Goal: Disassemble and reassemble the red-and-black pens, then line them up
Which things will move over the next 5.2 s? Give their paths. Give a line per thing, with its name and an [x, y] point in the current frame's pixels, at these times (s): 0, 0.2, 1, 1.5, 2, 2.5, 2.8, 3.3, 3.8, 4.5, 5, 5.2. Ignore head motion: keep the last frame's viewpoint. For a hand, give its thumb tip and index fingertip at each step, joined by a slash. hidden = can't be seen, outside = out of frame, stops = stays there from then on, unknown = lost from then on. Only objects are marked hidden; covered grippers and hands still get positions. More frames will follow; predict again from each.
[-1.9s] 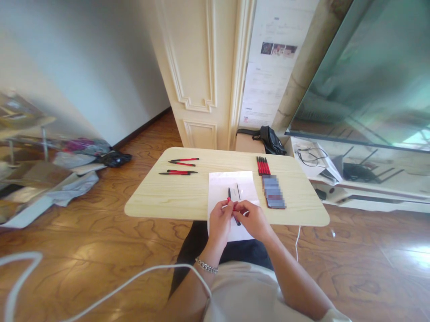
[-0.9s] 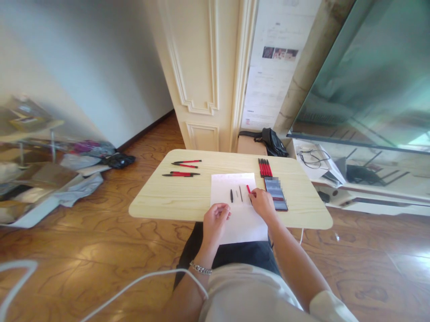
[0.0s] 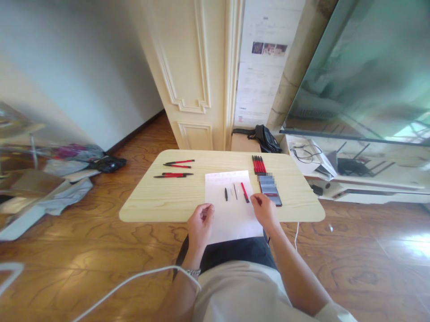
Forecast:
red-and-black pen (red barrel): [245, 192] [244, 190] [234, 195] [223, 204] [224, 203] [226, 208] [226, 210] [225, 209] [222, 209] [225, 210] stops
thin pen ink refill: [235, 191] [235, 191] [235, 191] [235, 191] [235, 191] [235, 191] [235, 191] [235, 191] [239, 189] [231, 197] stops
left hand: [214, 208]/[213, 206] [219, 208]/[217, 207] [234, 206]/[233, 198] [228, 207]/[229, 203] [228, 208]/[227, 200] [230, 210]/[231, 201] [231, 212]/[232, 205] [230, 211]/[231, 208] [228, 210]/[229, 206] [231, 211]/[232, 206] [232, 213]/[233, 209] [232, 214]/[233, 210]
right hand: [253, 196]/[251, 198] [244, 187]/[246, 190] [236, 193]/[234, 196] [240, 188]/[237, 187] [237, 190]/[235, 190] [234, 196]/[229, 197] [234, 202]/[229, 202] [233, 187]/[236, 189] [234, 182]/[233, 181] [233, 193]/[231, 192] [234, 199]/[233, 201] [232, 202]/[232, 204]

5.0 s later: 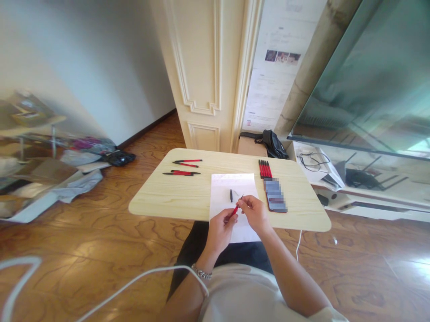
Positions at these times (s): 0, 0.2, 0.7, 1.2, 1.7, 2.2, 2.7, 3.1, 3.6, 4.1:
black pen grip tip: [231, 196] [231, 196] [231, 196] [231, 196] [231, 196] [231, 196] [230, 191] [241, 182] [239, 185] [237, 202]
thin pen ink refill: [239, 201] [237, 200] [231, 199] [237, 198] [237, 199] [232, 202] [228, 198] [235, 196] [235, 196] hidden
right hand: [240, 201]/[238, 203] [237, 203]/[237, 205] [237, 191]/[238, 192] [244, 185]/[242, 185] [243, 187]/[241, 187] [234, 198]/[231, 199] [229, 189]/[232, 192] [245, 176]/[244, 175] [242, 179]/[242, 178] [239, 198]/[236, 196]

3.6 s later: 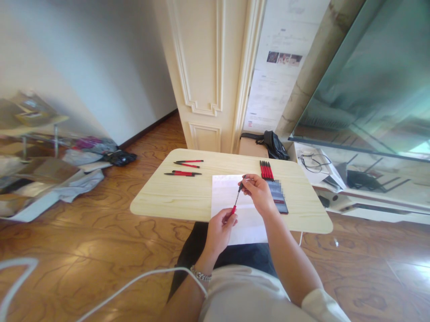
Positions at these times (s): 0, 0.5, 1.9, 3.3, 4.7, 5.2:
red-and-black pen (red barrel): [232, 212] [236, 218] [243, 219] [245, 225] [261, 189] [262, 186]
black pen grip tip: [241, 186] [239, 204] [248, 207] [249, 215] hidden hidden
left hand: [237, 215]/[238, 212] [237, 217]/[241, 216] [248, 225]/[245, 223] [251, 230]/[247, 228] [242, 205]/[242, 201] [228, 196]/[228, 192]
right hand: [245, 180]/[244, 179] [241, 199]/[239, 197] [247, 206]/[246, 205] [252, 208]/[248, 209] [278, 176]/[270, 180] [275, 171]/[269, 176]

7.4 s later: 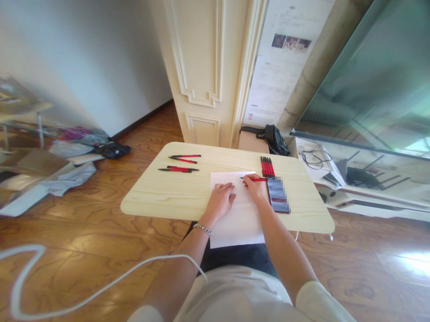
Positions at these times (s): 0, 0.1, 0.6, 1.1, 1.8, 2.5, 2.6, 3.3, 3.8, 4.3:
red-and-black pen (red barrel): [255, 179] [255, 179] [254, 179] [257, 178] [261, 195] [256, 193] [253, 195] [256, 192] [279, 169] [275, 168]
left hand: [235, 194]/[237, 187] [235, 194]/[237, 187] [235, 194]/[237, 187] [235, 194]/[237, 187] [233, 200]/[233, 194] [254, 219]/[254, 210] [250, 212]/[251, 204] [249, 201]/[249, 196] [236, 206]/[238, 200] [236, 203]/[238, 197]
right hand: [246, 177]/[245, 178] [246, 178]/[245, 179] [246, 179]/[244, 180] [249, 176]/[248, 178] [275, 183]/[262, 197] [273, 184]/[269, 185] [269, 190]/[265, 190] [261, 196]/[259, 194] [279, 172]/[280, 172] [275, 170]/[277, 171]

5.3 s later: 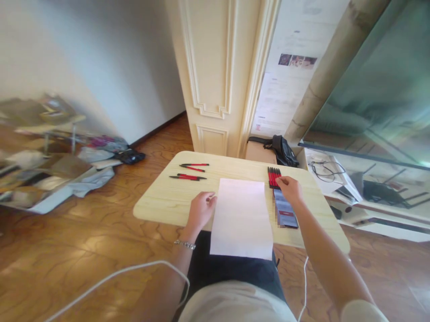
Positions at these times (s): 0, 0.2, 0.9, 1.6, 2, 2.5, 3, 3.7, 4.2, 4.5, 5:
red-and-black pen (red barrel): [185, 178] [185, 178] [182, 180] [230, 199] [238, 205] [237, 207] [236, 208] [239, 210] [238, 228] [239, 222] [240, 231]
left hand: [216, 198]/[216, 194] [191, 185]/[190, 182] [190, 183]/[191, 185] [232, 209]/[230, 209] [241, 214]/[239, 215] [237, 212]/[236, 215] [231, 218]/[230, 220] [232, 217]/[232, 219] [241, 216]/[246, 221] [246, 220]/[243, 224] [244, 221]/[244, 228]
right hand: [277, 180]/[276, 181] [254, 201]/[253, 198] [240, 211]/[240, 203] [251, 209]/[249, 203] [253, 223]/[251, 216] [254, 222]/[252, 215] [241, 202]/[243, 203] [237, 196]/[243, 196] [242, 209]/[238, 213] [243, 204]/[238, 208] [247, 203]/[238, 206]

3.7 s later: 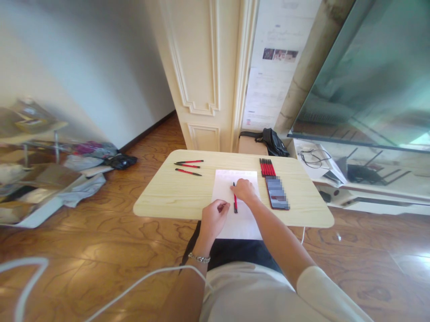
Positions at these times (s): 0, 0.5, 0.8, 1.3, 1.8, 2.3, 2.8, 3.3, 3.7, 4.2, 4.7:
red-and-black pen (red barrel): [235, 199] [235, 214] [236, 208] [237, 216] [238, 217] [237, 218] [237, 217] [237, 217] [236, 218] [235, 218] [231, 219]
black pen grip tip: hidden [236, 193] [237, 195] [238, 197] [239, 197] [239, 199] [240, 198] [238, 198] [239, 199] [238, 199] [239, 181]
left hand: [229, 204]/[229, 207] [237, 202]/[242, 207] [242, 205]/[240, 209] [240, 205]/[241, 212] [240, 207]/[243, 211] [241, 207]/[244, 208] [242, 207]/[244, 208] [242, 208]/[242, 205] [242, 208]/[242, 205] [240, 208]/[240, 205] [235, 209]/[237, 206]
right hand: [233, 187]/[238, 187] [238, 196]/[234, 200] [238, 191]/[234, 195] [241, 190]/[234, 194] [241, 192]/[236, 194] [240, 194]/[238, 194] [239, 195]/[238, 195] [241, 194]/[236, 194] [241, 196]/[237, 194] [239, 195]/[236, 194] [240, 177]/[239, 177]

